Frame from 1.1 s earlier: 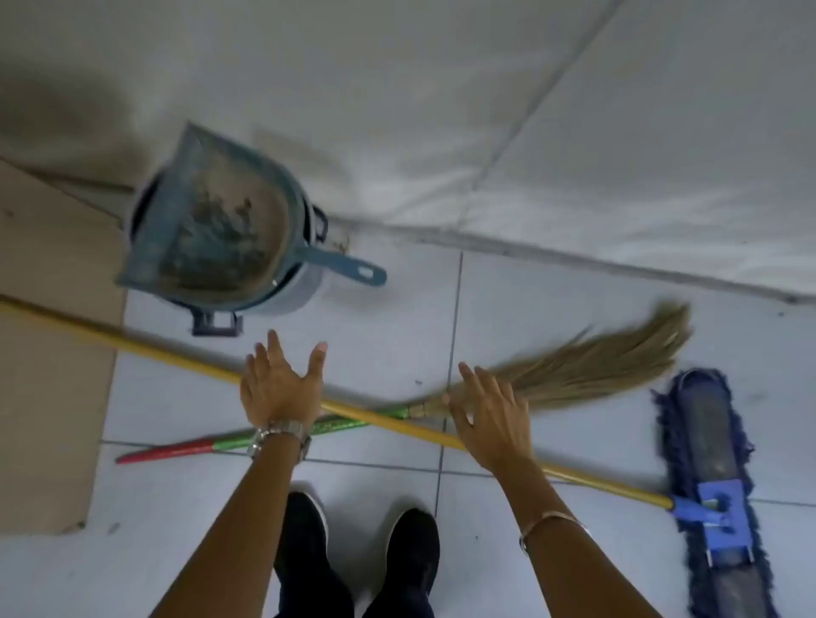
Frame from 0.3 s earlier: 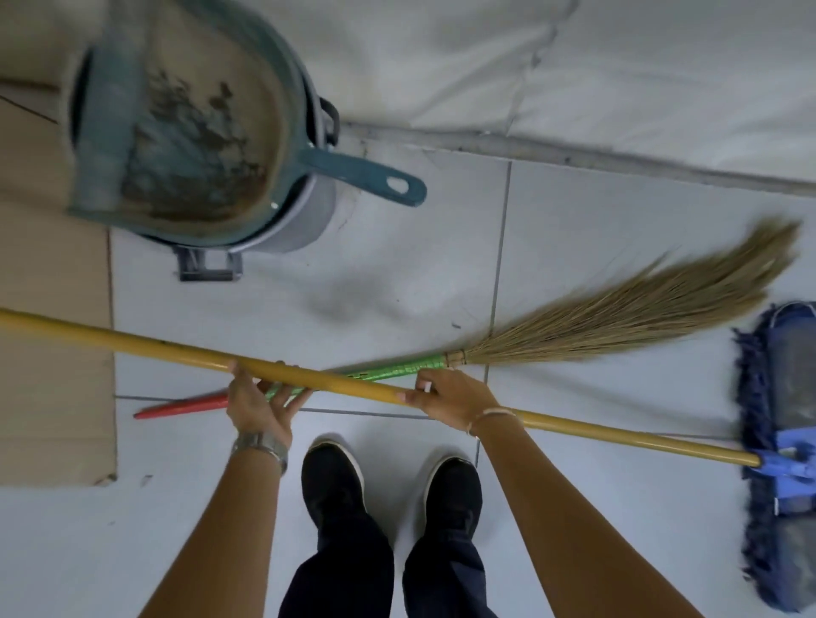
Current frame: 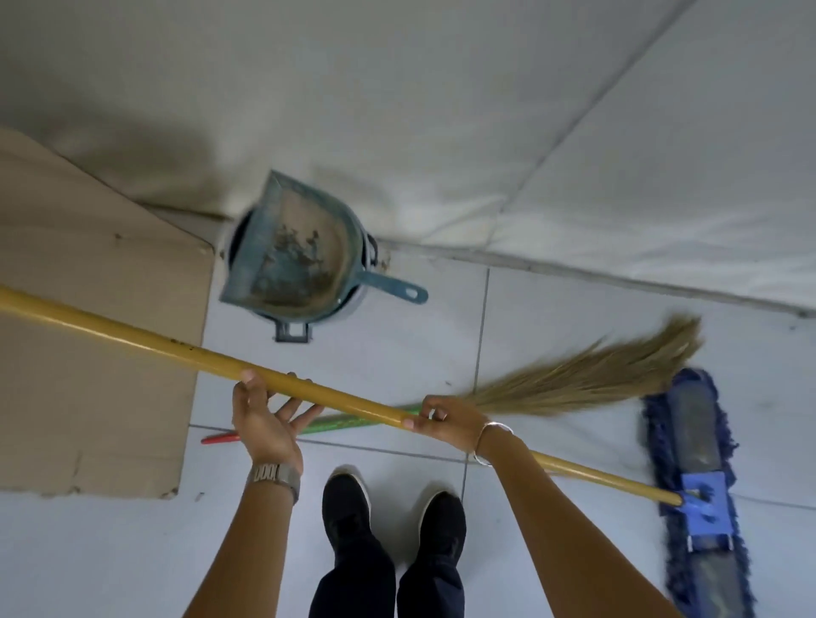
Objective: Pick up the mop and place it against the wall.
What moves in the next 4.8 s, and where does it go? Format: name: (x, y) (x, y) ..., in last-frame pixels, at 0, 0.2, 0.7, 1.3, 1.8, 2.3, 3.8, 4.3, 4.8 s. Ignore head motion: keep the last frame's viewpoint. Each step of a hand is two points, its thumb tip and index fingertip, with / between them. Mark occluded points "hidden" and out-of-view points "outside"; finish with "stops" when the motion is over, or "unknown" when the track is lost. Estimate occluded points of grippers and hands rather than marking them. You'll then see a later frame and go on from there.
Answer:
blue flat mop with yellow handle: (402, 419) (382, 410) hidden hidden hidden hidden hidden hidden hidden
left hand: (248, 365)/(266, 361) outside/(30, 218) unknown
right hand: (403, 422)/(427, 429) (388, 398)/(416, 413) unknown

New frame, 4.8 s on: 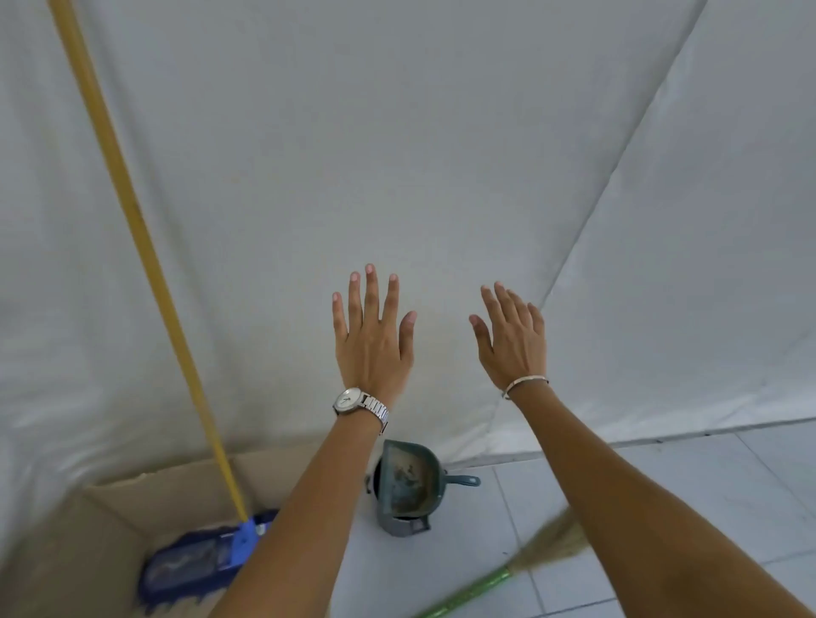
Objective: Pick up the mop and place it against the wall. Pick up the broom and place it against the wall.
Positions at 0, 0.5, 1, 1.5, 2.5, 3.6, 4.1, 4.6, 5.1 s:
grass broom with red and green handle: (516, 566) (516, 566) (516, 566) (506, 562) (510, 535) (391, 563) (173, 589) (12, 543) outside
left hand: (411, 312)/(390, 276) (463, 425)/(437, 410) (425, 572)/(393, 586) (408, 606)/(406, 614) (398, 528)/(391, 530) (223, 338)/(199, 311) (22, 326)/(22, 293) outside outside
right hand: (476, 317)/(486, 291) (525, 416)/(521, 409) (480, 556)/(481, 545) (470, 588)/(474, 583) (474, 548)/(474, 552) (320, 484)/(339, 481) (152, 494)/(169, 487) (28, 504)/(31, 491) outside

